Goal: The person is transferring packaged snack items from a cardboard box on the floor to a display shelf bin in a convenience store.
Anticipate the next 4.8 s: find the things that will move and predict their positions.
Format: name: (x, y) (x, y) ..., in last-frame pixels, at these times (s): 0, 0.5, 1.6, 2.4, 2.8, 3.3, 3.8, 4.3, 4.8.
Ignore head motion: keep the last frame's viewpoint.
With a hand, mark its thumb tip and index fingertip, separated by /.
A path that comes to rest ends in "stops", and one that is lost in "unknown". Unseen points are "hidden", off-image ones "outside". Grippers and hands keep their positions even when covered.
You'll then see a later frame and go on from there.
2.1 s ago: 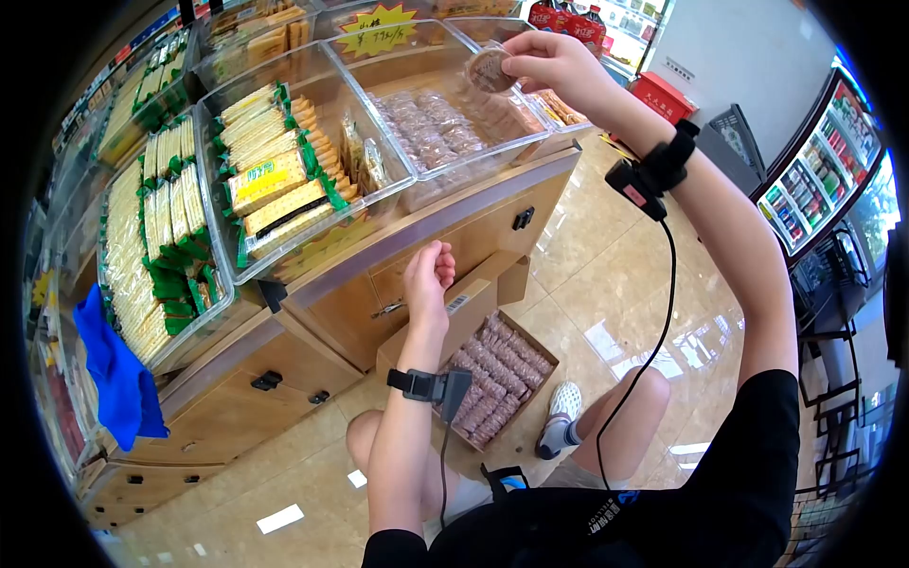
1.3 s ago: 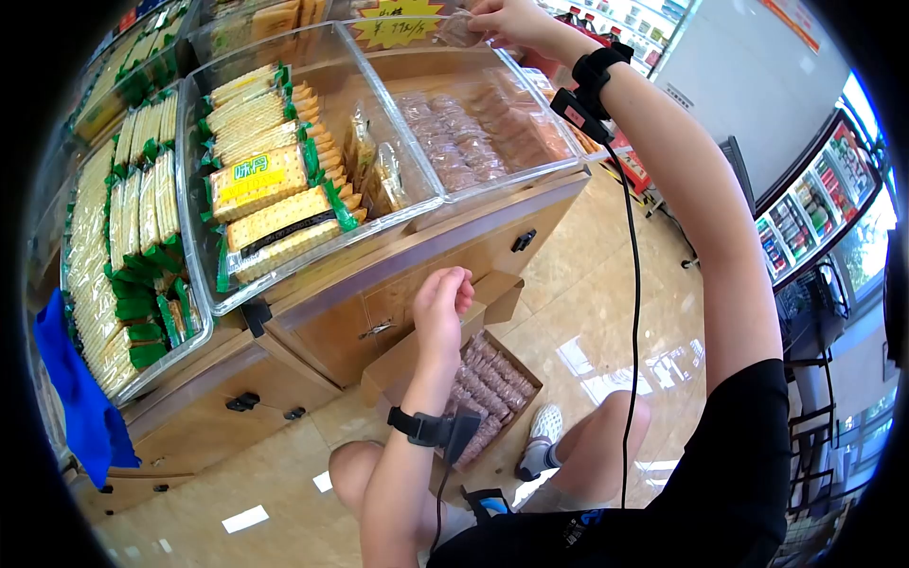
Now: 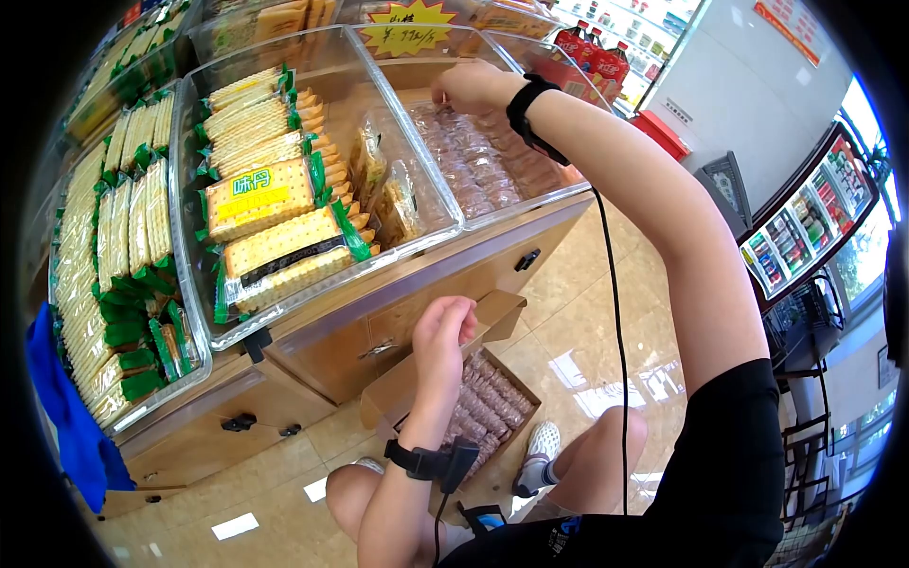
left hand: (462, 302)/(474, 307) (466, 303)/(476, 307) (478, 301)/(491, 307) (487, 311)/(495, 317) (492, 313)/(500, 320) (491, 320)/(499, 327) (485, 329)/(492, 334) (493, 337)/(497, 341) (500, 338)/(505, 343)
right hand: (455, 102)/(441, 100) (447, 110)/(436, 110) (455, 94)/(439, 93) (532, 95)/(516, 93) (574, 114)/(558, 111) (633, 220)/(609, 218) (567, 324)/(552, 326) (535, 343)/(530, 349) (518, 349)/(518, 355)

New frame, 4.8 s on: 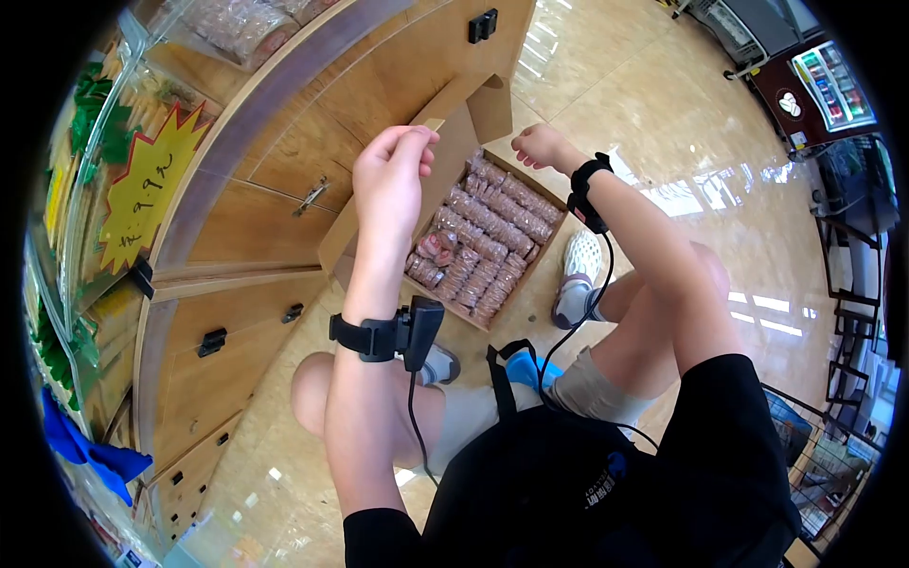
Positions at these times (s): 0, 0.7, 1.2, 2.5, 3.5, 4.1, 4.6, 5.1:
round brown snack in clear wrapper: hidden (476, 164) (478, 167) (464, 168) (453, 130) (411, 126) (426, 133) (456, 104)
left hand: (423, 131)/(438, 137) (463, 151)/(473, 162) (468, 162)/(475, 166) (418, 152)/(426, 157) (450, 145)/(430, 122) (396, 136)/(395, 123) (403, 134)/(406, 122) (385, 123)/(417, 129)
right hand: (513, 145)/(516, 152) (480, 147)/(481, 166) (484, 149)/(479, 163) (466, 154)/(456, 159) (472, 119)/(449, 123) (456, 102)/(434, 96) (471, 141)/(436, 109) (478, 116)/(470, 91)

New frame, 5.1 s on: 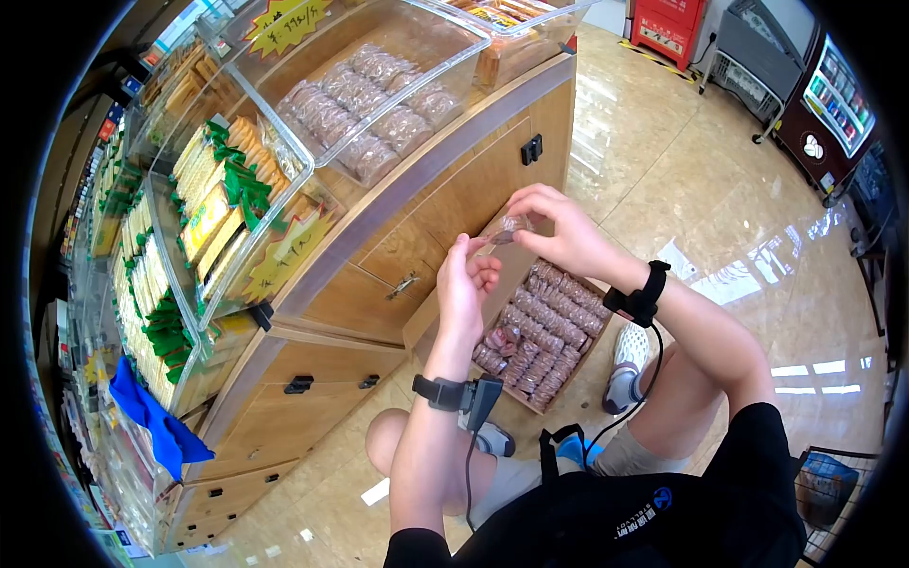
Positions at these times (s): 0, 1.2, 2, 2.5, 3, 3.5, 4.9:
round brown snack in clear wrapper: (508, 227) (446, 76) (314, 35) (287, 64) hidden hidden hidden
left hand: (462, 238)/(484, 242) (428, 211)/(448, 218) (411, 207)/(431, 209) (417, 216)/(433, 215) (410, 212)/(426, 211) (403, 213)/(422, 212) (410, 209)/(426, 207)
right hand: (523, 236)/(517, 217) (466, 68)/(456, 53) (316, 34)/(313, 26) (287, 72)/(294, 59) (283, 82)/(288, 78) (286, 101)/(300, 89) (279, 89)/(292, 84)

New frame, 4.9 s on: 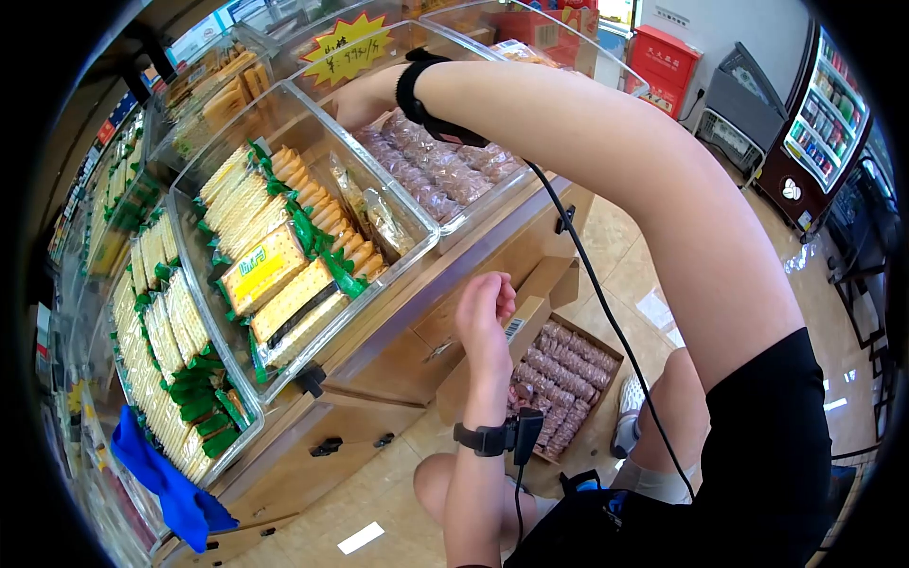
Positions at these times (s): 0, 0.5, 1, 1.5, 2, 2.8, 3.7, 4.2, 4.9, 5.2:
left hand: (490, 279)/(504, 279) (517, 277)/(531, 279) (524, 289)/(535, 293) (517, 300)/(529, 305) (519, 305)/(529, 308) (518, 306)/(525, 309) (516, 313)/(522, 315) stops
right hand: (339, 126)/(348, 123) (382, 91)/(390, 94) (464, 68)/(456, 73) (589, 132)/(564, 148) (623, 250)/(605, 263) (602, 288)/(598, 298) (540, 353)/(538, 360) (527, 384)/(527, 379) (522, 401)/(522, 393) (524, 397)/(521, 390)

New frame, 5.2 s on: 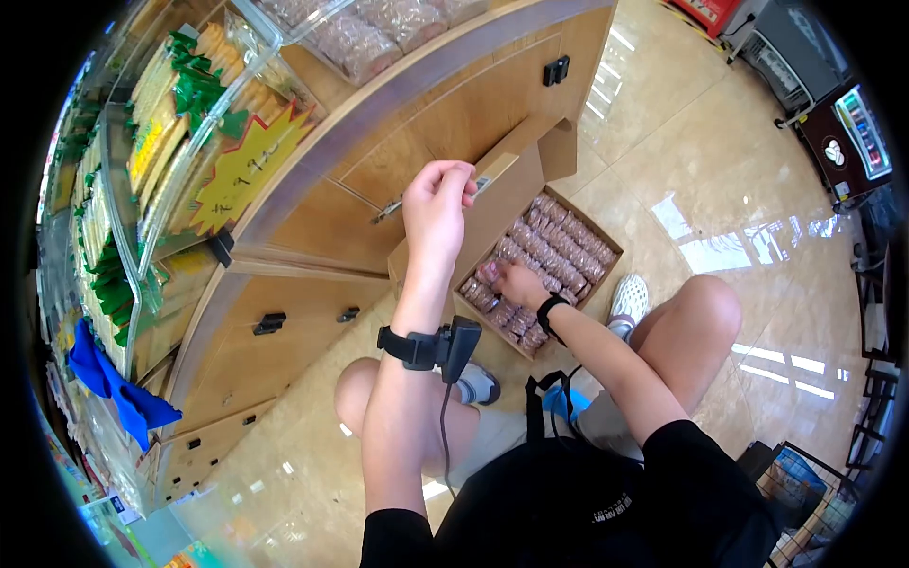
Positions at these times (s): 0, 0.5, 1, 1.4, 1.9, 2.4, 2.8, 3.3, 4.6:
round brown snack in clear wrapper: (493, 271) (508, 237) (531, 198) (532, 171) (531, 170) (517, 163) (531, 157) (529, 156) (551, 99)
left hand: (464, 166)/(473, 170) (463, 153)/(475, 156) (468, 155)/(477, 158) (486, 157)/(492, 154) (516, 168)/(508, 139) (506, 168)/(493, 134) (521, 174)/(509, 140) (499, 157)/(510, 141) (432, 133)/(467, 145)
right hand: (500, 277)/(499, 269) (507, 250)/(508, 247) (540, 207)/(533, 201) (562, 167)/(544, 173) (575, 160)/(556, 169) (556, 171)/(544, 158) (554, 172)/(544, 155) (568, 158)/(552, 141) (584, 109)/(579, 84)

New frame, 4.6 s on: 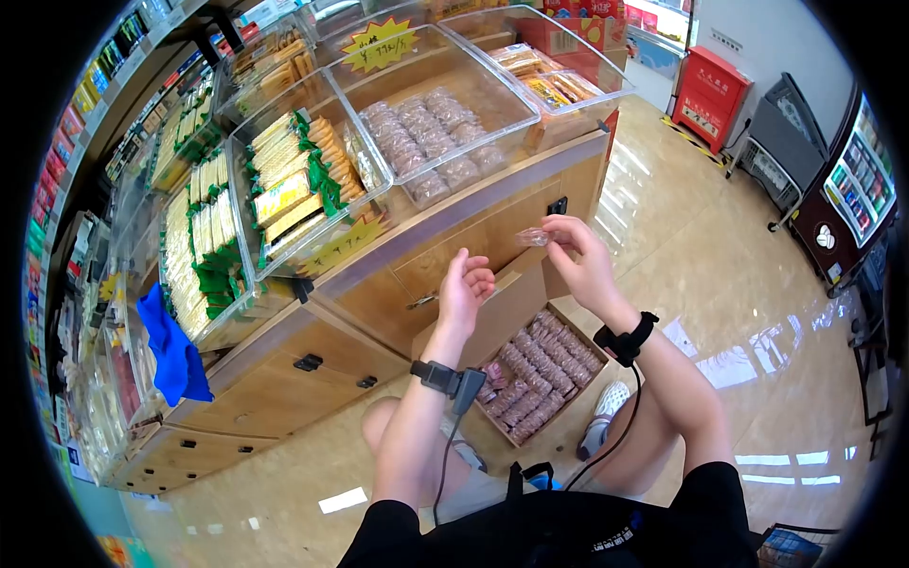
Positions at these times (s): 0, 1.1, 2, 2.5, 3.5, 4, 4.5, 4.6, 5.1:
round brown snack in clear wrapper: (533, 237) (450, 44) (377, 78) (368, 97) hidden hidden hidden hidden hidden
left hand: (462, 251)/(483, 262) (455, 235)/(476, 242) (439, 240)/(461, 244) (443, 241)/(465, 245) (449, 241)/(472, 245) (459, 239)/(479, 244) (470, 243)/(490, 250) (472, 244)/(491, 251) (479, 248)/(496, 255)
right hand: (552, 243)/(550, 227) (466, 42)/(462, 32) (375, 85)/(387, 74) (367, 101)/(376, 88) (376, 94)/(381, 99) (393, 79)/(398, 79) (423, 71)/(436, 80) (422, 62)/(440, 79) (461, 76)/(467, 86)

